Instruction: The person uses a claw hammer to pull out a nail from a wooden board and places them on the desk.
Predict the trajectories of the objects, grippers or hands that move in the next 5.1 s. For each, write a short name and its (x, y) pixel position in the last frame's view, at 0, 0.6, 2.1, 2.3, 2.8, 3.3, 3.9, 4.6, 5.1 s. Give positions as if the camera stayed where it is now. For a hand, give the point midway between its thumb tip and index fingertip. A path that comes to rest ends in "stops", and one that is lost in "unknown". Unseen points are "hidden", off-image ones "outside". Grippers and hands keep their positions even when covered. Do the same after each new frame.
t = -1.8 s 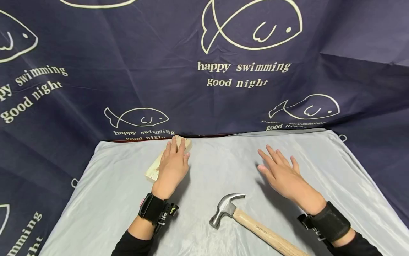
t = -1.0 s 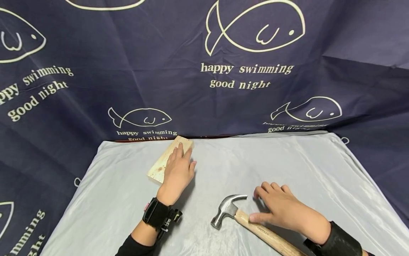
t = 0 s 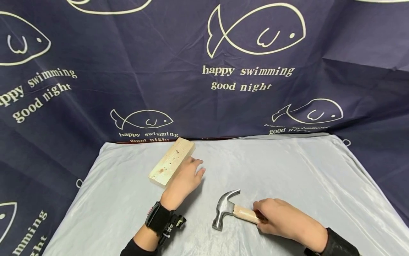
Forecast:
claw hammer with wooden handle: (262, 219) (259, 205) (263, 183) (263, 181) (259, 171) (254, 152) (254, 154) (251, 159) (252, 160)
left hand: (200, 167) (212, 179) (218, 179) (217, 176) (214, 167) (205, 155) (199, 150) stops
right hand: (258, 225) (251, 212) (247, 186) (246, 183) (251, 173) (256, 173) (260, 157) stops

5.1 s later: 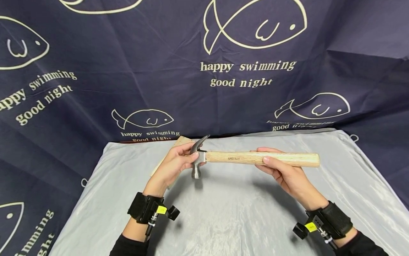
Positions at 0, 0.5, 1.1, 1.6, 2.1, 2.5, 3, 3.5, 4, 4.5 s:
claw hammer with wooden handle: (252, 158) (252, 159) (255, 161) (261, 163) (263, 162) (267, 162) (270, 161) (278, 160) (280, 160) (275, 159)
wooden board with holes: (172, 156) (172, 156) (172, 156) (172, 156) (175, 159) (174, 160) (177, 162) (192, 170) (204, 177) (211, 179)
small metal nail: (178, 150) (178, 150) (178, 150) (178, 150) (178, 150) (178, 150) (182, 151) (200, 160) (215, 166) (219, 168)
left hand: (198, 151) (199, 154) (203, 156) (188, 154) (166, 177) (163, 179) (166, 178) (181, 186) (195, 192) (201, 196)
right hand: (260, 156) (257, 156) (262, 156) (268, 156) (271, 156) (274, 155) (279, 154) (285, 151) (288, 151) (279, 147)

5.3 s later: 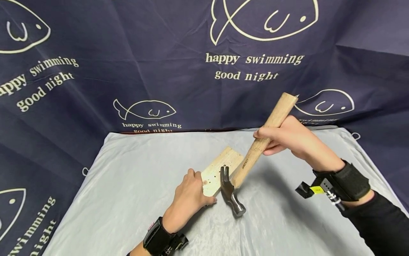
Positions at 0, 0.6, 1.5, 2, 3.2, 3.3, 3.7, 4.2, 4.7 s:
claw hammer with wooden handle: (257, 149) (246, 144) (239, 137) (239, 135) (237, 136) (237, 136) (241, 137) (247, 135) (253, 137)
right hand: (255, 136) (242, 126) (235, 117) (234, 116) (232, 119) (232, 119) (235, 122) (242, 123) (246, 126)

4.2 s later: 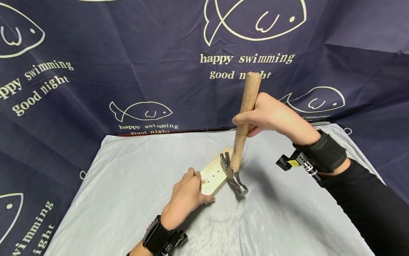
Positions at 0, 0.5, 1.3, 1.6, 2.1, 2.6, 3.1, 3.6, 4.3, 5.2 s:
claw hammer with wooden handle: (242, 133) (247, 135) (253, 135) (253, 133) (257, 133) (259, 136) (259, 140) (259, 142) (262, 145) (272, 149)
small metal nail: (225, 159) (226, 159) (228, 155) (226, 150) (224, 152) (221, 156) (215, 161) (212, 160) (200, 159) hidden
left hand: (204, 193) (204, 192) (205, 195) (205, 192) (206, 189) (212, 162) (214, 161) (211, 161) (204, 158) (179, 175)
right hand: (236, 122) (240, 124) (246, 123) (245, 122) (248, 124) (248, 130) (248, 133) (248, 136) (251, 137) (263, 139)

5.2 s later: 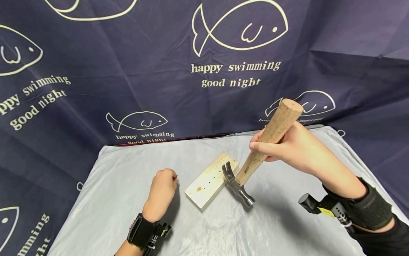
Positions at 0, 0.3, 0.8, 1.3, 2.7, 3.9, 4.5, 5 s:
claw hammer with wooden handle: (260, 153) (260, 154) (259, 153) (259, 154) (249, 152) (225, 160) (220, 162) (214, 162)
left hand: (174, 182) (172, 188) (173, 189) (174, 189) (238, 161) (225, 176) (221, 175) (217, 173)
right hand: (251, 144) (252, 145) (251, 143) (251, 145) (238, 146) (214, 157) (210, 156) (210, 154)

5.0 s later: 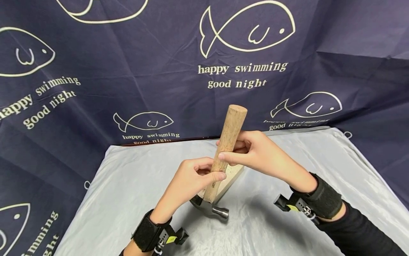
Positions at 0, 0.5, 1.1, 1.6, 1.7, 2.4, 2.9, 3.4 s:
claw hammer with wooden handle: (220, 162) (211, 167) (195, 166) (183, 167) (179, 169) (172, 177) (172, 183) (174, 184)
left hand: (223, 173) (214, 174) (198, 167) (185, 166) (183, 166) (174, 170) (174, 177) (174, 182)
right hand: (217, 154) (215, 156) (229, 151) (239, 152) (241, 152) (248, 148) (253, 146) (255, 144)

